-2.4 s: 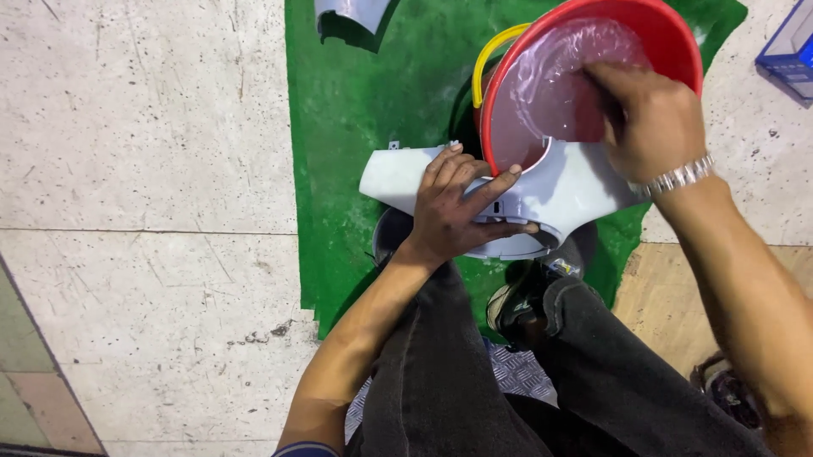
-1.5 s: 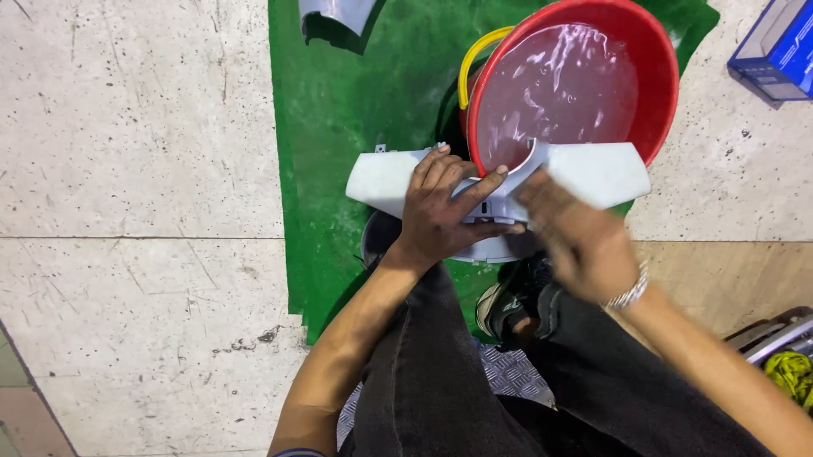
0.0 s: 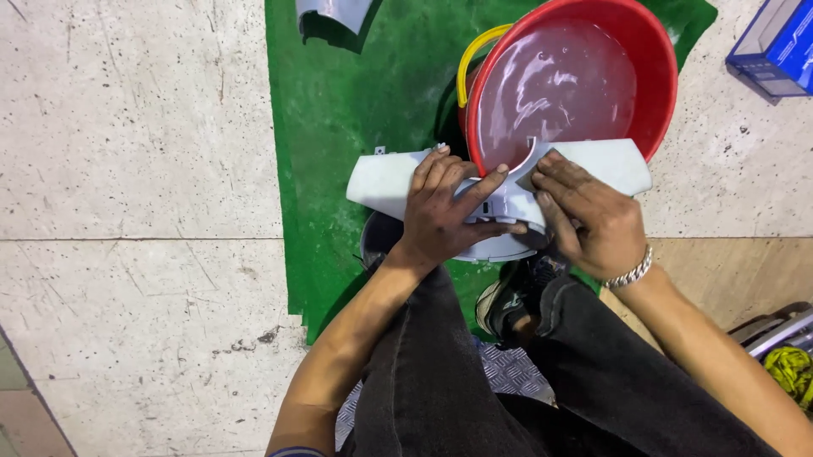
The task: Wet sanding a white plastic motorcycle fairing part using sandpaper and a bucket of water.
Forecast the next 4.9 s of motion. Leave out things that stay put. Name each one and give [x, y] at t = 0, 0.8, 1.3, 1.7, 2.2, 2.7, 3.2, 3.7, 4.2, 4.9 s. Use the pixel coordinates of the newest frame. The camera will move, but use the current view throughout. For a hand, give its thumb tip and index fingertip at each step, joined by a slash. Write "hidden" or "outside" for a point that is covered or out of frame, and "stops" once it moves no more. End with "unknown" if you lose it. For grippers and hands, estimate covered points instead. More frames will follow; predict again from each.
small dark sandpaper piece: [547, 165] [552, 162] [537, 179] [524, 204] [529, 193] [545, 162] [522, 193] [519, 200] [539, 171] [527, 190]
left hand: [522, 224]/[508, 165] [522, 226]/[506, 165] [521, 225]/[504, 166] [510, 236]/[505, 167] [518, 229]/[503, 169] stops
right hand: [542, 196]/[533, 183] [550, 191]/[542, 179] [536, 203]/[540, 213] [520, 242]/[511, 225] [529, 225]/[520, 211] [543, 188]/[536, 175] [527, 221]/[515, 206] [520, 231]/[506, 214] [531, 199]/[532, 198] [544, 207]/[517, 207]

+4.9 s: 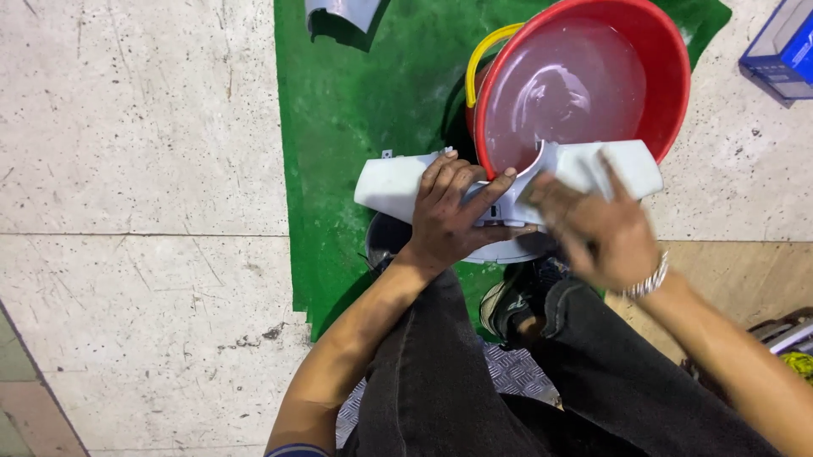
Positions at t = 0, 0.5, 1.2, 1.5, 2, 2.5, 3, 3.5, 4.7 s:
small dark sandpaper piece: [537, 190] [569, 134] [564, 175] [555, 182] [543, 195] [553, 189] [558, 165] [563, 176] [565, 187]
left hand: [529, 231]/[511, 171] [537, 227]/[513, 171] [534, 227]/[513, 171] [530, 226]/[515, 170] [530, 227]/[517, 171] [525, 228]/[515, 170] [524, 229]/[512, 170] [500, 209]/[519, 169] [519, 216]/[510, 171]
right hand: [555, 207]/[527, 207] [569, 144]/[558, 139] [557, 212]/[541, 195] [551, 213]/[535, 199] [556, 220]/[533, 212] [534, 250]/[537, 200] [501, 251]/[540, 170] [486, 218]/[540, 166] [475, 224]/[539, 175]

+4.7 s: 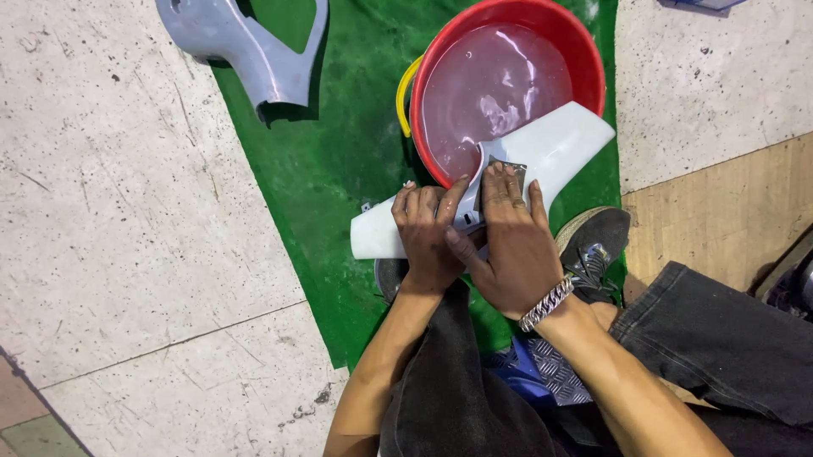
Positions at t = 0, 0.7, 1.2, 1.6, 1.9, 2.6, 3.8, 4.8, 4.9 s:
small dark sandpaper piece: [507, 176] [509, 149] [511, 150] [507, 170] [506, 171] [509, 176] [498, 157] [497, 147] [501, 164]
left hand: [486, 214]/[461, 178] [456, 203]/[465, 179] [458, 198]/[465, 178] [470, 210]/[461, 180] [470, 212]/[463, 169] [466, 218]/[470, 194] [464, 204]/[468, 173] [465, 200]/[467, 174] [466, 215]/[467, 177]
right hand: [439, 237]/[484, 173] [432, 198]/[491, 131] [441, 194]/[493, 134] [456, 205]/[487, 154] [453, 208]/[486, 161] [445, 210]/[489, 161] [457, 209]/[480, 157] [439, 186]/[482, 135] [448, 216]/[482, 157]

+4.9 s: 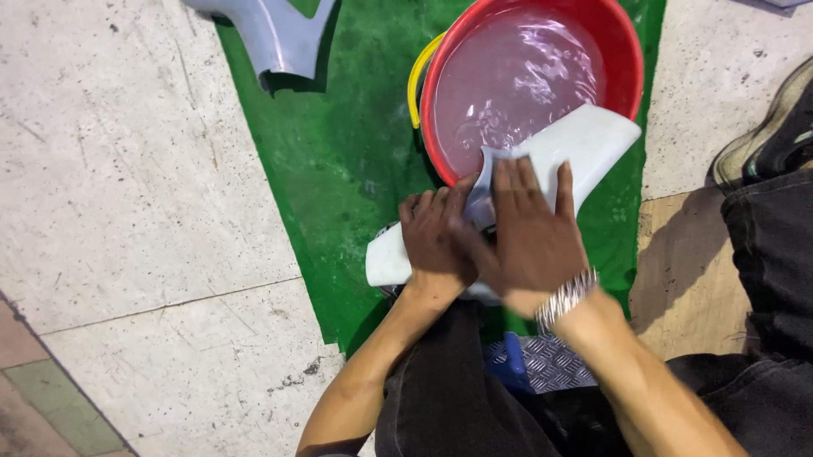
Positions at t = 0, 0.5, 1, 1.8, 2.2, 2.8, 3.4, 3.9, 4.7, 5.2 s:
small dark sandpaper piece: [513, 171] [510, 165] [515, 153] [512, 169] [511, 180] [516, 156] [514, 151] [507, 176] [513, 152] [509, 173]
right hand: [448, 222]/[493, 160] [451, 201]/[493, 156] [445, 187]/[494, 134] [447, 206]/[493, 159] [449, 229]/[491, 170] [461, 229]/[498, 167] [450, 195]/[490, 132] [452, 215]/[491, 164] [442, 193]/[491, 138] [448, 226]/[492, 165]

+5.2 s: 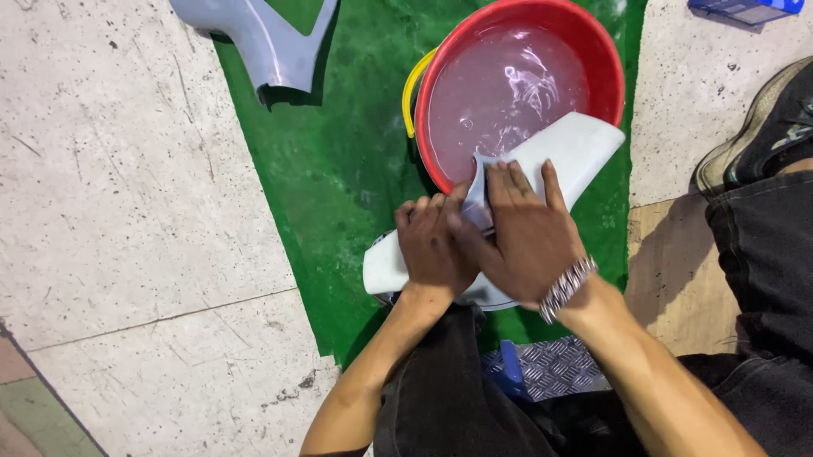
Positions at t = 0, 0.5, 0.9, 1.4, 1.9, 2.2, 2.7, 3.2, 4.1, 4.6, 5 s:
small dark sandpaper piece: [504, 178] [508, 170] [504, 158] [506, 166] [541, 208] [511, 92] [505, 140] [513, 204] [496, 216] [519, 223] [514, 216]
left hand: [473, 224]/[468, 185] [477, 222]/[470, 192] [484, 225]/[464, 204] [486, 224]/[473, 194] [524, 236]/[465, 187] [522, 231]/[469, 186] [518, 230]/[469, 187] [511, 228]/[469, 183] [492, 231]/[466, 182] [497, 228]/[462, 183] [500, 229]/[464, 180]
right hand: [447, 230]/[487, 171] [449, 210]/[490, 157] [448, 192]/[488, 144] [450, 207]/[490, 154] [578, 217]/[528, 201] [537, 110]/[495, 88] [514, 173]/[491, 155] [541, 228]/[498, 195] [513, 246]/[484, 214] [548, 255]/[511, 213] [543, 240]/[509, 211]

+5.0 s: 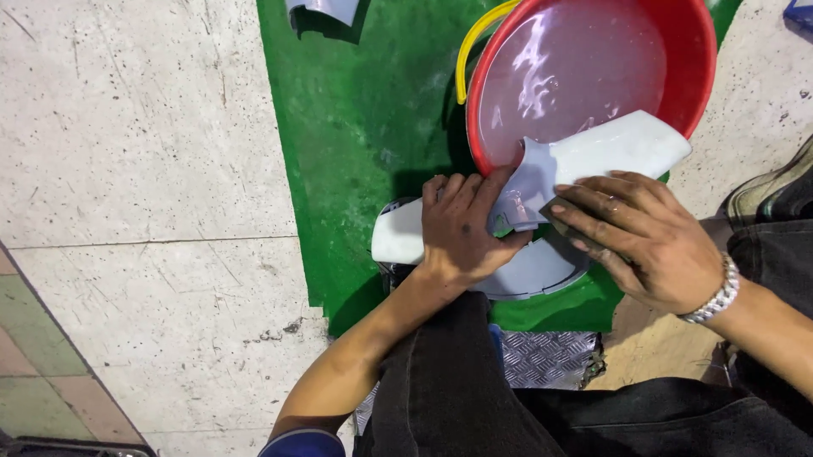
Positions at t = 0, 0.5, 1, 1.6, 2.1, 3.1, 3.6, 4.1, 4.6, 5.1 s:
small dark sandpaper piece: [559, 215] [554, 212] [552, 213] [558, 213] [549, 211] [548, 215] [558, 216] [559, 216] [566, 186] [555, 201]
right hand: [584, 246]/[557, 208] [571, 240]/[555, 207] [564, 238]/[548, 211] [581, 241]/[551, 212] [566, 238]/[540, 212] [562, 242]/[536, 213] [576, 248]/[550, 217] [584, 243]/[557, 213] [583, 217]/[553, 184] [581, 222]/[543, 198]

